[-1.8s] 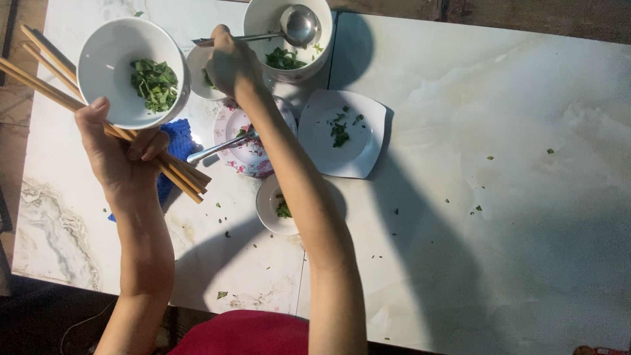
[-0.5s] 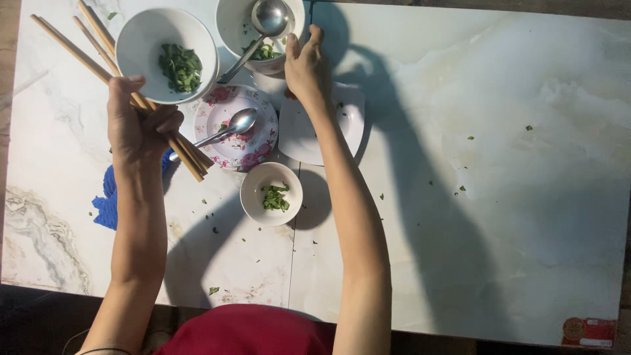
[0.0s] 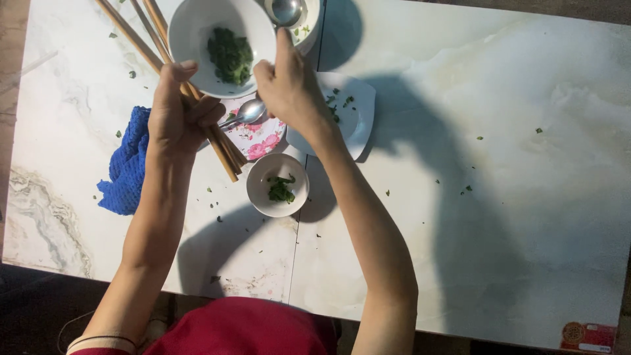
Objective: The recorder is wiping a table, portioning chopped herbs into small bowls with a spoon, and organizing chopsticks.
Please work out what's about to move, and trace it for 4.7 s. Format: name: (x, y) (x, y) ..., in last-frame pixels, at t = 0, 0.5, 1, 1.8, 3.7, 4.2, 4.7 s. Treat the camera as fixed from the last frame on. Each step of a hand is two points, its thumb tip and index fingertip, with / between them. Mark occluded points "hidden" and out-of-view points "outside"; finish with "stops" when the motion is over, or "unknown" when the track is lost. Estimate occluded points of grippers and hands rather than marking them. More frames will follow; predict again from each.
bunch of wooden chopsticks: (177, 79) (193, 89) (175, 101) (128, 106) hidden (184, 48) (166, 77)
medium white bowl: (222, 44) (372, 34) (365, 34) stops
metal spoon: (235, 118) (235, 118) (235, 118) hidden (301, 2) (271, 31) (338, 93)
white square plate: (337, 114) (337, 114) (337, 114) (337, 114) hidden outside (212, 22)
left hand: (186, 62)/(199, 69) (210, 72)/(224, 68) (197, 86)/(206, 82) (147, 93)/(148, 97) unknown
right hand: (263, 50)/(270, 42) (380, 56)/(387, 52) (395, 59)/(407, 67) (225, 99)/(224, 92) outside/(262, 6) (267, 4)/outside (326, 4)/(325, 15)

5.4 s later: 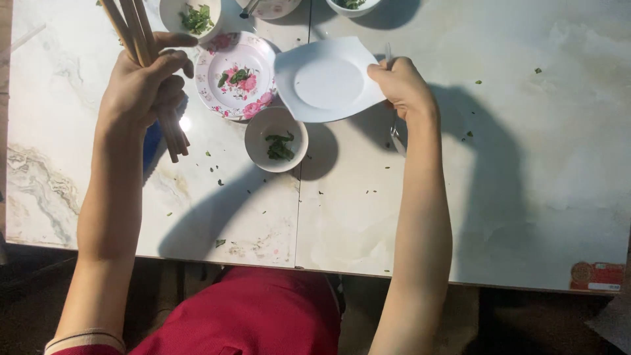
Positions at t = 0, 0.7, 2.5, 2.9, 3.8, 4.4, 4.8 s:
bunch of wooden chopsticks: (148, 61) (189, 98) hidden (150, 62) (219, 97) (162, 77) (147, 53)
metal spoon: (394, 113) (383, 110) hidden (361, 35) (366, 91) (367, 113) (378, 115)
pink floral plate: (238, 76) (238, 76) outside outside (326, 73) (255, 85) (242, 107)
white square plate: (328, 80) (328, 69) (291, 55) (291, 55) (291, 55) (222, 49) (231, 116)
left hand: (179, 53)/(188, 39) (204, 108)/(209, 92) outside outside (246, 114)/(244, 94) (194, 84)/(198, 71) (181, 56)/(188, 39)
right hand: (370, 66)/(371, 78) (346, 59)/(362, 50) outside outside (362, 61)/(379, 56) (305, 76)/(314, 68) (309, 64)/(320, 65)

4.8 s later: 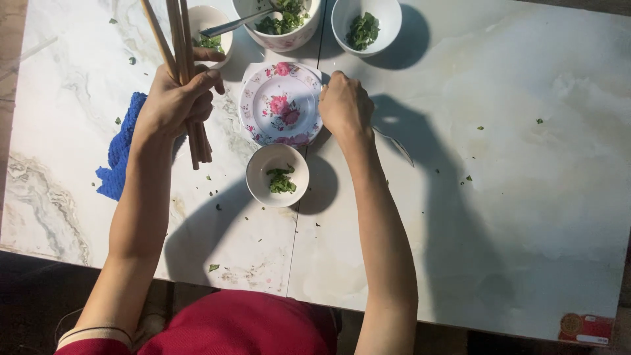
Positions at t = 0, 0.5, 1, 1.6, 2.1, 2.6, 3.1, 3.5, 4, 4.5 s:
bunch of wooden chopsticks: (183, 69) (213, 69) (206, 78) (147, 83) (175, 74) (251, 68) (245, 64) (159, 62) (175, 52) (171, 73)
large white serving bowl: (279, 17) (279, 17) (270, 1) (287, 42) (282, 73) (274, 73) (273, 73) (274, 72) (270, 79) (265, 88)
metal ladle: (251, 18) (251, 18) (251, 18) (251, 18) (251, 18) (268, 82) (242, 87) (171, 69) (186, 66) hidden
metal spoon: (385, 136) (384, 135) (385, 133) (386, 130) (377, 147) (365, 124) (362, 128) (358, 136) (357, 144) (247, 40)
left hand: (213, 73)/(219, 59) (238, 85)/(243, 75) (230, 92)/(237, 83) (187, 106)/(197, 107) (211, 89)/(214, 81) (253, 96)/(244, 83) (241, 81)/(238, 83) (171, 39)/(180, 44) (195, 47)/(195, 54) (171, 9)/(176, 33)
right hand: (324, 87)/(333, 88) (329, 79)/(340, 83) (288, 27)/(296, 53) (322, 52)/(332, 61) (312, 82)/(325, 86) (292, 78)/(305, 70) (303, 92)/(308, 89) (304, 89)/(307, 83) (301, 92)/(304, 82) (242, 55)/(256, 22)

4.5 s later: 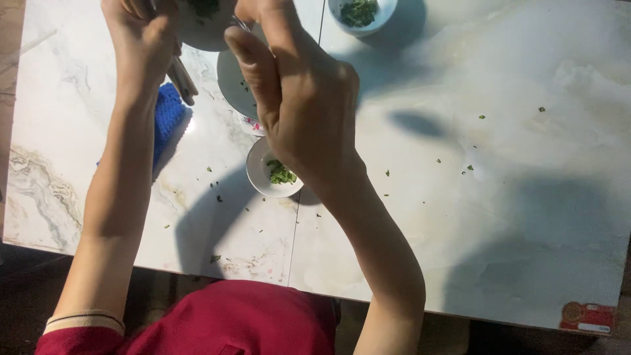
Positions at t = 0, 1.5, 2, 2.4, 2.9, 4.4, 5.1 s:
bunch of wooden chopsticks: (170, 64) (179, 34) (152, 26) (142, 47) (175, 89) (156, 16) (124, 21)
medium white bowl: (362, 12) (362, 12) (362, 12) (362, 12) (362, 12) (362, 12) outside
small white bowl: (205, 18) (220, 19) (221, 28) stops
small white bowl: (272, 169) (272, 169) (276, 174) (275, 174) (225, 79) outside (212, 12)
metal ladle: hidden (189, 28) (160, 21) (155, 32) (167, 102) (163, 33) (135, 5)
metal spoon: (242, 24) (324, 52) (361, 121) (351, 143) (332, 111) (312, 83) (351, 87)
left hand: outside/(173, 23) (205, 27)/(204, 34) (179, 26)/(174, 11) (180, 36)/(174, 37) (173, 59)/(195, 68) outside (160, 14)/(152, 17)
right hand: (236, 40)/(251, 5) (362, 10)/(339, 36) (302, 138)/(305, 147) (305, 158)/(301, 156) (263, 73)/(274, 73) (359, 44)/(328, 64) (384, 9)/(369, 42)

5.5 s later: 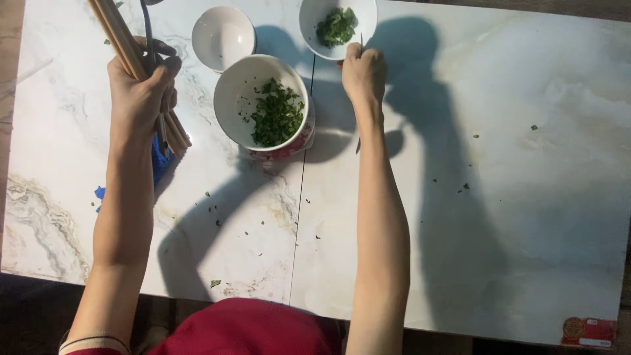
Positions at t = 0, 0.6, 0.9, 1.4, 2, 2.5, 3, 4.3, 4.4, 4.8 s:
bunch of wooden chopsticks: (136, 67) (170, 87) (174, 75) (187, 66) (155, 58) (160, 48) (186, 65) (176, 89) (175, 89) (166, 89)
medium white bowl: (338, 24) (225, 78) (230, 72) (245, 66) (230, 58) (204, 28) (213, 36) (197, 58) (197, 59) (188, 64)
small white bowl: (223, 38) (223, 38) (223, 38) (223, 38) (223, 38) (223, 38) (223, 38) (227, 67) (226, 67) (216, 67)
metal ladle: (151, 49) (167, 118) (186, 67) (203, 66) (174, 44) (165, 68) (194, 89) (186, 101) (186, 102) (178, 112)
metal spoon: (359, 108) (341, 110) (329, 112) (297, 115) (291, 115) (281, 120) (340, 143) (301, 107) stops
left hand: (176, 59)/(169, 58) (190, 67)/(202, 63) (213, 78)/(207, 63) (233, 80)/(209, 55) (203, 69)/(183, 30) (176, 23)/(173, 29) (205, 55)/(203, 59) (190, 76)/(197, 78) (190, 77)/(196, 79) (182, 82)/(188, 82)
right hand: (357, 43)/(345, 69) (269, 75)/(282, 100) (249, 87)/(266, 75) (268, 97)/(256, 93) (281, 109)/(269, 112) (284, 117)/(274, 121) (356, 85)/(323, 88) (301, 110)/(314, 107) stops

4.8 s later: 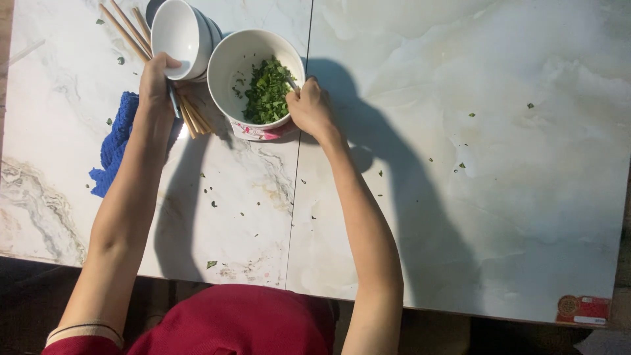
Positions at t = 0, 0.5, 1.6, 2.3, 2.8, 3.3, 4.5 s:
bunch of wooden chopsticks: (158, 69) (155, 73) (154, 90) (134, 66) (226, 68) (197, 73) (259, 97)
medium white bowl: (178, 39) (175, 44) (178, 69) (188, 61) stops
small white bowl: (216, 39) (225, 52) (213, 82) (223, 89) hidden hidden hidden
small white bowl: (208, 42) (211, 50) (207, 80) (217, 85) hidden hidden hidden
large white serving bowl: (255, 78) (289, 52) (270, 80) stops
metal ladle: (172, 94) (163, 101) (160, 113) (205, 95) (251, 76) (246, 115) (246, 115)
metal spoon: (295, 89) (331, 73) (311, 61) (284, 79) (303, 76) stops
left hand: (174, 62)/(180, 63) (171, 60)/(174, 62) (170, 87)/(174, 91) (151, 42)/(158, 31) (246, 74)/(243, 87) (228, 65)/(222, 63) (252, 127)/(286, 77)
right hand: (296, 91)/(307, 90) (327, 74)/(334, 79) (325, 78)/(314, 61) (288, 4)/(300, 38) (333, 8)/(335, 10) (343, 8)/(336, 7) (355, 12)/(347, 3)

